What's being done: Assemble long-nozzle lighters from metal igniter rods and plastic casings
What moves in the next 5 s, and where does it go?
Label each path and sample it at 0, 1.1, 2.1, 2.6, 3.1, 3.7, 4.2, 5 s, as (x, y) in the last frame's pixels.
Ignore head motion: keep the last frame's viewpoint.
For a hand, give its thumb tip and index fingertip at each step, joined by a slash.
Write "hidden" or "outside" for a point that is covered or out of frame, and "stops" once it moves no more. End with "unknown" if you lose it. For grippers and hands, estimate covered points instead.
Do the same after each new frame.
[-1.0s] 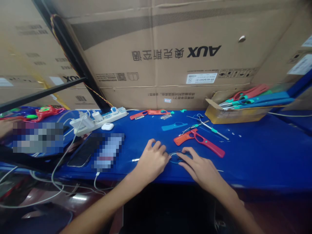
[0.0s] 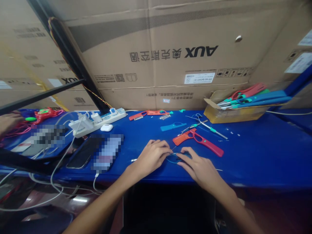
left hand: (169, 153)/(174, 154) (168, 161)/(171, 158) (164, 157)/(165, 159) (165, 157)/(168, 155) (165, 158)/(168, 158) (166, 158)/(168, 158) (166, 158)/(169, 158) (165, 157)/(167, 155)

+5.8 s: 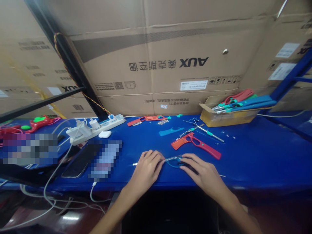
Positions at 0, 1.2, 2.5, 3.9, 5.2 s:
blue lighter casing half: (179, 162) (180, 163) (183, 162) (184, 162) (189, 162)
green plastic trigger: (169, 118) (169, 118) (169, 118) hidden (179, 160)
orange-red lighter casing half: (154, 118) (154, 118) (154, 118) (155, 119) (147, 122)
left hand: (164, 160)/(165, 162) (163, 162)/(166, 162) (167, 157)/(167, 152) (161, 121)/(160, 117) (173, 159)/(173, 161)
right hand: (184, 166)/(180, 162) (188, 170)/(184, 162) (189, 169)/(186, 158) (191, 170)/(186, 161) (190, 170)/(185, 164)

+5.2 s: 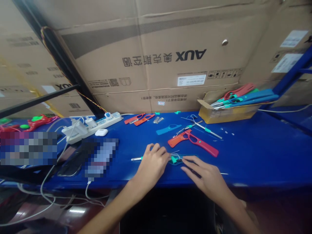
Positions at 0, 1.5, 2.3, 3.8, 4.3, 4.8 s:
left hand: (168, 157)/(169, 159) (173, 153)/(170, 155) (170, 156)/(171, 157) (159, 158)/(163, 159) stops
right hand: (185, 168)/(181, 162) (185, 170)/(180, 160) (183, 170)/(179, 157) (179, 166)/(173, 160) (181, 166)/(174, 158) (185, 167)/(175, 163)

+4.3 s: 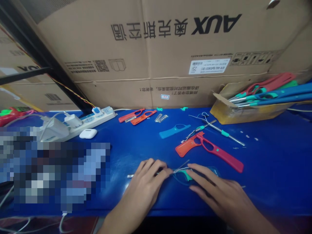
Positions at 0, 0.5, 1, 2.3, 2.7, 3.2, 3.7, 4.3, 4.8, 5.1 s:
orange-red lighter casing half: (143, 117) (143, 117) (143, 117) (143, 117) (143, 117) (144, 116) (144, 116) (141, 118) (132, 128) (132, 128)
small clear gas reservoir: (158, 118) (158, 118) (158, 118) (158, 118) (158, 118) (158, 118) (158, 118) (158, 118) (156, 123) (155, 126)
left hand: (163, 175)/(174, 172) (163, 175)/(174, 173) (163, 176)/(175, 175) (166, 173)/(170, 171) (167, 168)/(175, 154) (140, 108)/(140, 109) (152, 126)/(152, 124) (141, 123)/(139, 118) (155, 124)/(155, 125) (147, 128)/(158, 126)
right hand: (198, 187)/(186, 172) (202, 187)/(187, 180) (210, 191)/(189, 184) (208, 182)/(195, 176) (292, 159)/(252, 156) (222, 105)/(215, 113) (214, 113)/(214, 122) (222, 119)/(224, 124) (232, 128)/(241, 131) (243, 134)/(254, 134)

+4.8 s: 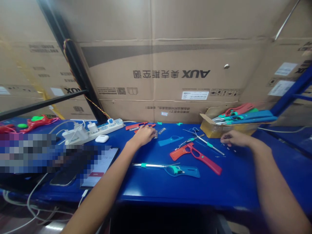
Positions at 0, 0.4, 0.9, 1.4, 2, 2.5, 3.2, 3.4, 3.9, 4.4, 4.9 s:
small clear gas reservoir: (156, 134) (155, 136) (158, 136) (167, 138) (179, 143) (179, 142) (179, 142) (179, 142) (180, 143) stops
left hand: (155, 134)/(156, 135) (149, 137)/(158, 136) (155, 138)/(156, 137) (166, 140)/(166, 137) (179, 145)/(181, 143) (178, 143)/(181, 140) (179, 143)/(180, 140) (178, 143)/(180, 139) (179, 144)/(181, 142) stops
right hand: (216, 141)/(224, 144) (224, 146)/(234, 147) (227, 148)/(231, 150) (221, 142)/(225, 145) (185, 141)/(185, 142) (185, 140)/(182, 141) (184, 141)/(182, 141) (184, 140)/(182, 141) (185, 141)/(185, 143) (186, 142)/(187, 145) (188, 141)/(187, 144)

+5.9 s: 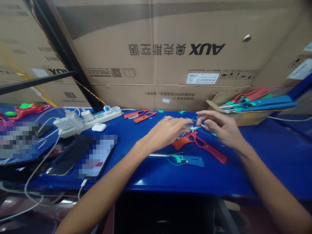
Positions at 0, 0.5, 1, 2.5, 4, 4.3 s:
small clear gas reservoir: (192, 128) (200, 128) (194, 157) (192, 166) (190, 166) (189, 166)
left hand: (189, 130)/(192, 125) (195, 129)/(198, 119) (183, 151)/(178, 152) (181, 164)/(183, 165) stops
right hand: (203, 121)/(194, 117) (192, 130)/(185, 126) (201, 163)/(195, 156) (196, 169)/(189, 164) stops

